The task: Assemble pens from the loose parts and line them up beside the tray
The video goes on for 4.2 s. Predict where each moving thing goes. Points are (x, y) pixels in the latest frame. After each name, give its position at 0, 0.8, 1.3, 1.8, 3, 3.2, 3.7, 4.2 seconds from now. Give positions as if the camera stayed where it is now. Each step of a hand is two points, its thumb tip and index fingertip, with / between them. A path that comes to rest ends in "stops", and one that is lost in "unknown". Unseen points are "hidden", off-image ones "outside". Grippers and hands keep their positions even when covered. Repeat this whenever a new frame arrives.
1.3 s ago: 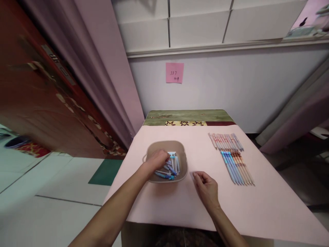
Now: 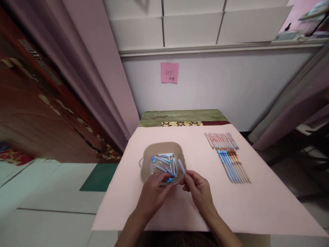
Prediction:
lavender pen barrel: (182, 168) (195, 169) (195, 169) (197, 171) (177, 187) (176, 186) (177, 184) (135, 176)
white pen refill: hidden hidden hidden hidden (157, 171) (161, 172) (173, 174) (130, 163)
left hand: (171, 184)/(172, 177) (165, 170)/(169, 170) (172, 169)/(170, 171) (175, 173)/(175, 172) (159, 169)/(160, 170) (163, 171)/(164, 172) (171, 176)/(176, 176) (133, 169)/(135, 166)
right hand: (186, 175)/(182, 173) (196, 177)/(194, 175) (197, 176)/(195, 174) (200, 176)/(192, 174) (183, 194)/(181, 190) (182, 196)/(180, 190) (179, 194)/(176, 190) (188, 165)/(186, 165)

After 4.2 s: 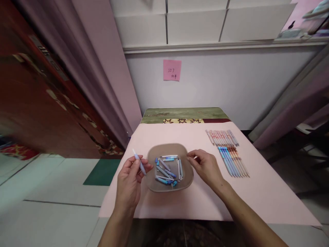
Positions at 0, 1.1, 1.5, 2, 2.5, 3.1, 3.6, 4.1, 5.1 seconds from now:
lavender pen barrel: (140, 165) (149, 165) (150, 167) (156, 162) (157, 169) (157, 178) stops
white pen refill: (135, 154) (146, 159) (144, 159) hidden hidden hidden hidden hidden hidden
light blue pen grip section: hidden hidden hidden hidden hidden (157, 160) (144, 161) (144, 162) (149, 160)
left hand: (138, 159)/(140, 157) (152, 166)/(152, 164) (149, 163)/(150, 161) (158, 165)/(157, 155) (158, 169)/(162, 164) (161, 159)/(161, 157) (146, 160)/(145, 158) (145, 161)/(144, 159) (152, 159)/(151, 158)
right hand: (190, 157)/(187, 157) (173, 158)/(172, 160) (176, 154)/(174, 155) (173, 155)/(173, 158) (166, 157)/(168, 160) (171, 160)/(170, 160) (172, 163)/(169, 163) (157, 170)/(158, 169) (176, 158)/(175, 160)

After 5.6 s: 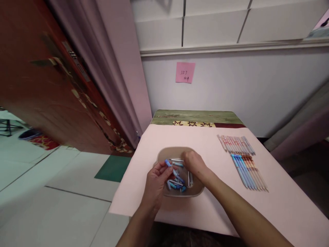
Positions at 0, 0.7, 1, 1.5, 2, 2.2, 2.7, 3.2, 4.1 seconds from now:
light blue pen grip section: (171, 167) (179, 168) (181, 169) (181, 171) (183, 173) (166, 163) (161, 163) (177, 168) (181, 172)
left hand: (173, 167)/(172, 163) (175, 168)/(175, 164) (178, 167)/(177, 164) (179, 170)/(179, 167) (182, 171)/(182, 169) (166, 164)/(167, 161) (161, 164)/(161, 160) (181, 169)/(177, 164) (179, 172)/(180, 169)
right hand: (187, 159)/(186, 160) (188, 173)/(187, 170) (189, 175)/(188, 172) (189, 177)/(186, 175) (184, 178)/(187, 171) (194, 167)/(194, 166) (189, 163)/(187, 165) (184, 172)/(184, 167) (190, 171)/(189, 168)

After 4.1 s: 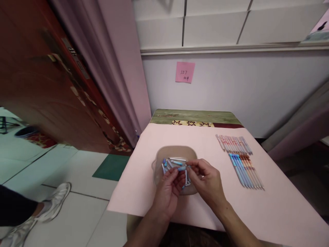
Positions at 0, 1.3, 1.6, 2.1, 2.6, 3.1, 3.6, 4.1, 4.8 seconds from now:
light blue pen grip section: (179, 169) (161, 160) (157, 162) (163, 170) (169, 172) (168, 167) (178, 169) (180, 172) (177, 172)
left hand: (178, 170)/(178, 167) (156, 161)/(156, 157) (152, 161)/(154, 159) (161, 162)/(163, 161) (171, 176)/(164, 169) (164, 164)/(166, 164) (174, 164)/(174, 165) (177, 167)/(179, 168) (172, 168)/(174, 166)
right hand: (188, 168)/(187, 166) (194, 152)/(192, 152) (185, 160)/(184, 162) (178, 165)/(178, 165) (178, 167)/(178, 167) (183, 163)/(181, 164) (186, 173)/(182, 171) (182, 175)/(186, 172) (198, 167)/(198, 172)

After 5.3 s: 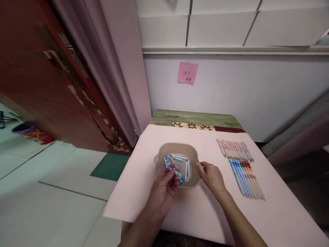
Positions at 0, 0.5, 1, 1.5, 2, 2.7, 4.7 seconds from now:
light blue pen grip section: (176, 172) (158, 156) (160, 154) (161, 153) (162, 156) (171, 159) (163, 158)
left hand: (174, 171)/(173, 166) (156, 155)/(158, 150) (157, 153)/(158, 149) (159, 152)/(161, 150) (160, 154)/(162, 153) (168, 156)/(168, 155) (161, 157)/(163, 155)
right hand: (199, 163)/(198, 166) (187, 159)/(186, 161) (181, 156)/(182, 156) (185, 161)/(185, 163) (182, 156)/(181, 156) (176, 162)/(175, 160) (187, 163)/(187, 165)

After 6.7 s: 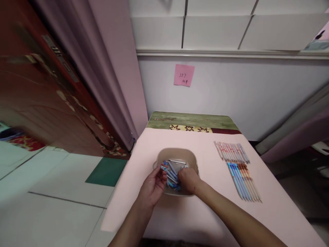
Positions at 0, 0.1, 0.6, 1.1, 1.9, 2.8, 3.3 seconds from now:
light blue pen grip section: (163, 167) (163, 167) (164, 167) (172, 170) (172, 172) (159, 167) (161, 168)
left hand: (161, 166)/(163, 164) (160, 166)/(162, 164) (162, 167)/(164, 165) (170, 169)/(172, 168) (170, 170)/(171, 169) (157, 166)/(159, 164) (159, 167)/(161, 166)

